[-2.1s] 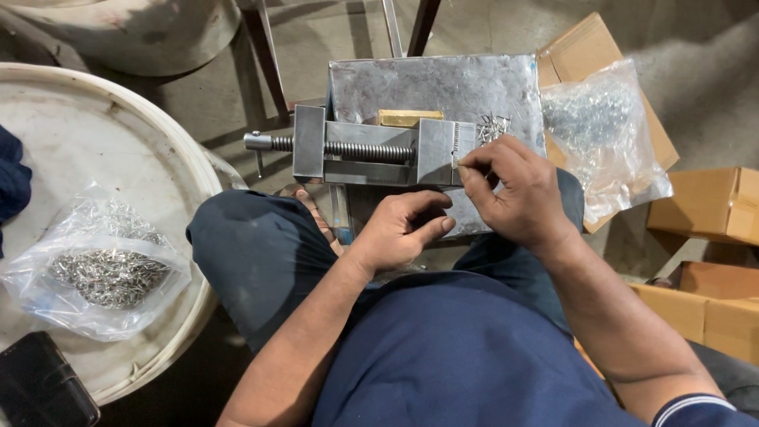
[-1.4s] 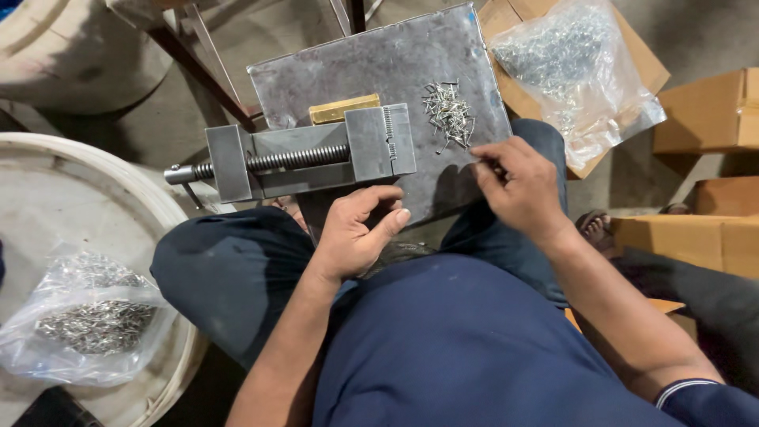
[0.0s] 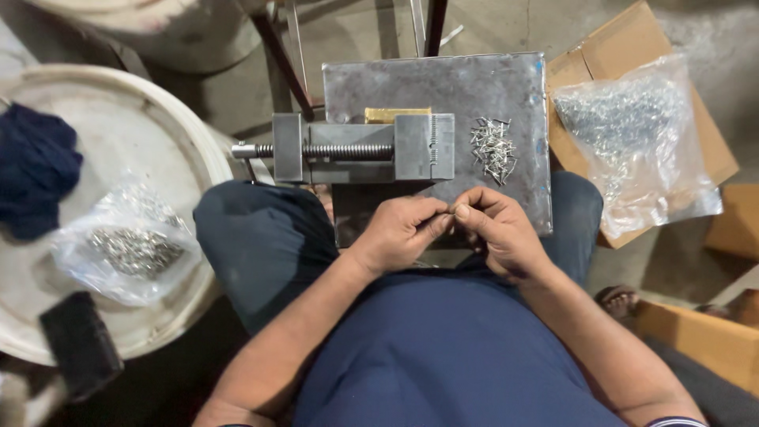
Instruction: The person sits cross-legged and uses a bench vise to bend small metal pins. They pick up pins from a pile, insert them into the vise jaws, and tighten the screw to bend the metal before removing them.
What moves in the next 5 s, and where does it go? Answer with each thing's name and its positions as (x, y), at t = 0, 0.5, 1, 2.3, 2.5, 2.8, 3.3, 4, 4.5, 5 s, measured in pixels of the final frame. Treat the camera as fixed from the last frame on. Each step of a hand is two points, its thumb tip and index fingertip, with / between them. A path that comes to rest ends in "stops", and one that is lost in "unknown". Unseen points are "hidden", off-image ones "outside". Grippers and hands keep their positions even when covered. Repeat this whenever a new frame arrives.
small silver metal pin: (451, 211) (447, 209) (445, 158) hidden hidden hidden hidden hidden hidden hidden
small silver metal pin: hidden hidden hidden (476, 195) (476, 195) (474, 196) (453, 221) (438, 165) (433, 161) hidden
left hand: (453, 223)/(452, 214) (438, 220)/(442, 224) (445, 223)/(453, 203) (424, 228)/(426, 210) (425, 227)/(428, 208) (427, 226)/(430, 208) (450, 231)/(446, 223) (445, 225)/(450, 201) (443, 226)/(447, 203) (432, 231)/(436, 211)
right hand: (464, 210)/(457, 210) (453, 208)/(459, 201) (454, 162)/(457, 156) (487, 211)/(486, 201) (495, 213)/(489, 202) (482, 214)/(483, 205) (470, 221)/(467, 222) (454, 167)/(456, 160) (449, 169)/(448, 158) (519, 198)/(520, 187)

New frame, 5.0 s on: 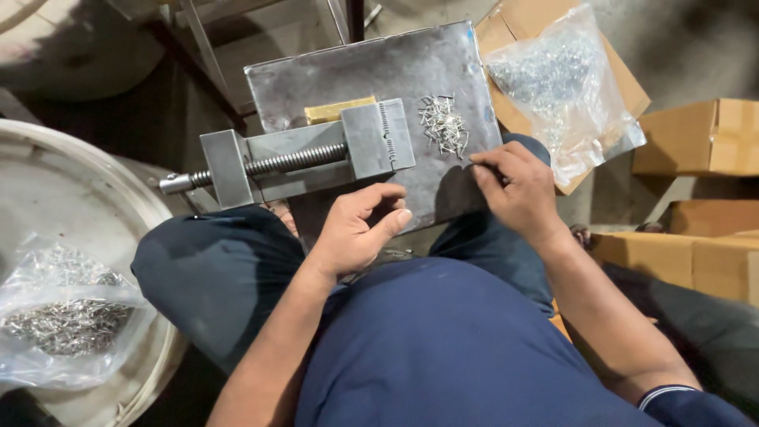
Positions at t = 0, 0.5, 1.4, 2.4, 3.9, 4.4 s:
small silver metal pin: hidden (447, 184) (444, 193) (411, 150) hidden hidden
left hand: (405, 217)/(404, 197) (405, 217)/(401, 198) (417, 218)/(413, 183) (416, 206)/(417, 187) (404, 215)/(402, 196) (407, 213)/(407, 196)
right hand: (479, 165)/(478, 155) (460, 190)/(461, 181) (451, 191)/(451, 188) (423, 148)/(425, 141) (431, 185)/(425, 154) (439, 181)/(435, 170)

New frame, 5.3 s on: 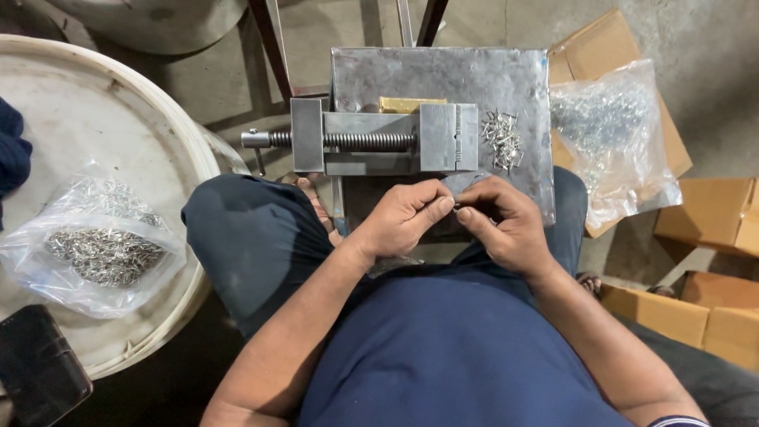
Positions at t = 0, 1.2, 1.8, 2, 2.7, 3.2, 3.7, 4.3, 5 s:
small silver metal pin: hidden hidden (475, 177) (472, 193) (470, 188) (460, 165) (459, 163) hidden hidden
left hand: (450, 203)/(449, 208) (454, 215)/(457, 190) (453, 220)/(454, 199) (462, 225)/(456, 207) (455, 213)/(459, 196) (455, 215)/(459, 191) (455, 216)/(458, 191) (446, 220)/(449, 196) (443, 221)/(441, 199)
right hand: (462, 212)/(463, 202) (501, 168)/(504, 159) (481, 181)/(484, 173) (474, 195)/(483, 193) (477, 192)/(480, 186) (471, 169)/(475, 162) (467, 167)/(472, 159) (502, 185)/(503, 168) (489, 193)/(492, 173)

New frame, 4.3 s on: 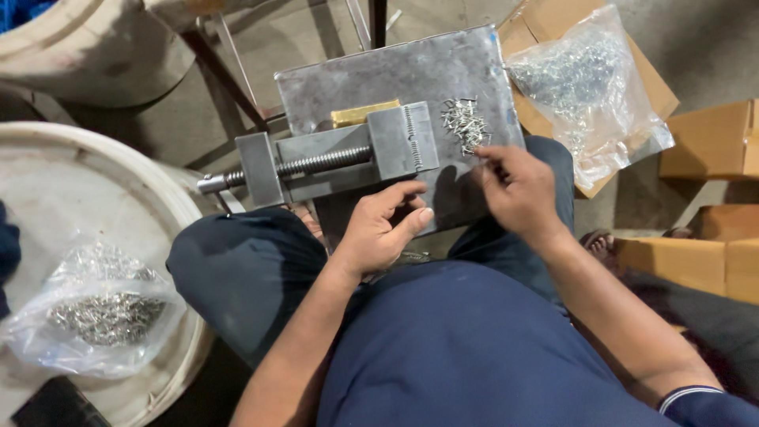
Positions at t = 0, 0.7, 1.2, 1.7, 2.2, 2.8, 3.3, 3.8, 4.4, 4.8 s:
small silver metal pin: hidden (461, 156) (450, 168) (436, 197) (431, 195) (423, 162) (421, 163) hidden hidden hidden
right hand: (479, 167)/(476, 150) (467, 178)/(465, 158) (455, 177)/(456, 170) (446, 194)/(443, 196) (442, 199)/(445, 191) (434, 161)/(439, 155) (432, 168)/(433, 160) (501, 146)/(499, 134) (486, 158)/(486, 144) (475, 174)/(476, 166)

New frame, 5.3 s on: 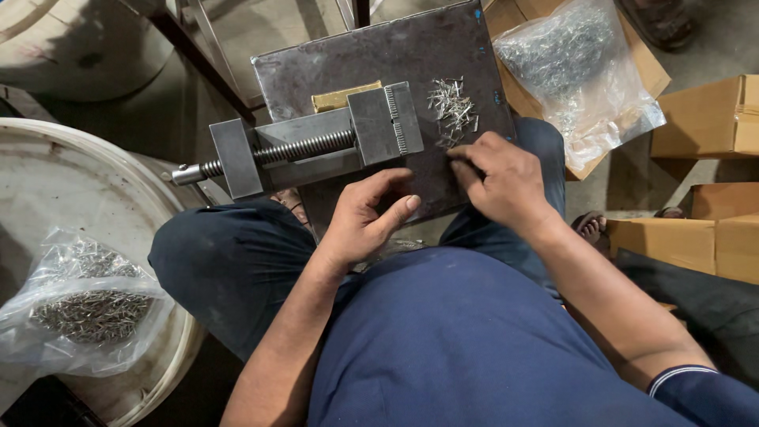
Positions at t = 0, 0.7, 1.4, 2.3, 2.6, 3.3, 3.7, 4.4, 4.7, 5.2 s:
small silver metal pin: hidden hidden (447, 139) (423, 185) (430, 156) (410, 148) (410, 146) hidden hidden hidden
left hand: (416, 202)/(412, 176) (415, 202)/(411, 179) (418, 202)/(416, 177) (421, 192)/(419, 189) (420, 191)/(421, 164) (424, 193)/(422, 156) (422, 193)/(419, 159) (401, 205)/(389, 217) (371, 183)/(373, 198) (382, 184)/(381, 196)
right hand: (459, 160)/(457, 150) (454, 146)/(450, 129) (457, 144)/(453, 133) (431, 186)/(430, 180) (437, 158)/(441, 153) (417, 152)/(419, 143) (414, 154)/(414, 133) (450, 168)/(454, 161) (414, 184)/(415, 169) (392, 175)/(415, 175)

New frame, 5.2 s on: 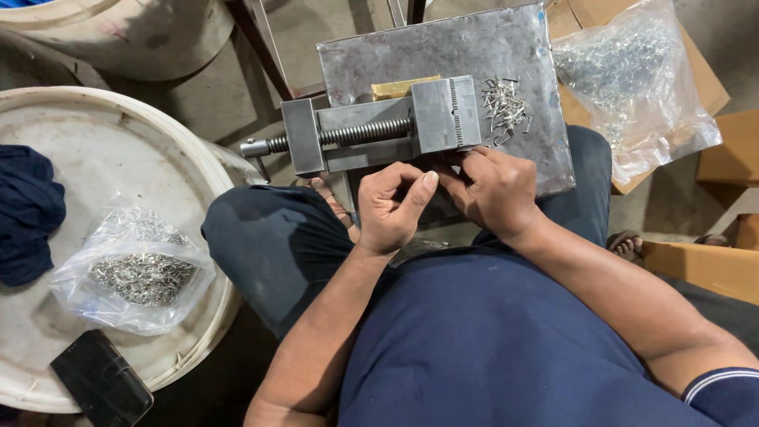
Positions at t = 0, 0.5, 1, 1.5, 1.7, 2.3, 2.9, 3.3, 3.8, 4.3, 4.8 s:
small silver metal pin: hidden (465, 186) (466, 151) (466, 146) (464, 145) (465, 138) (463, 141) (463, 137) hidden hidden hidden
left hand: (432, 176)/(428, 188) (459, 186)/(458, 182) (463, 184)/(456, 172) (471, 191)/(466, 159) (472, 191)/(466, 157) (471, 190)/(461, 156) (469, 190)/(460, 158) (465, 191)/(457, 159) (432, 203)/(427, 180) (373, 217)/(367, 196) (269, 187)/(277, 179)
right hand: (439, 170)/(462, 171) (469, 199)/(473, 191) (474, 163)/(479, 153) (469, 153)/(473, 145) (470, 150)/(475, 142) (468, 143)/(476, 131) (464, 144)/(470, 132) (462, 146)/(472, 125) (458, 148)/(460, 114) (460, 150)/(455, 119) (477, 164)/(486, 123)

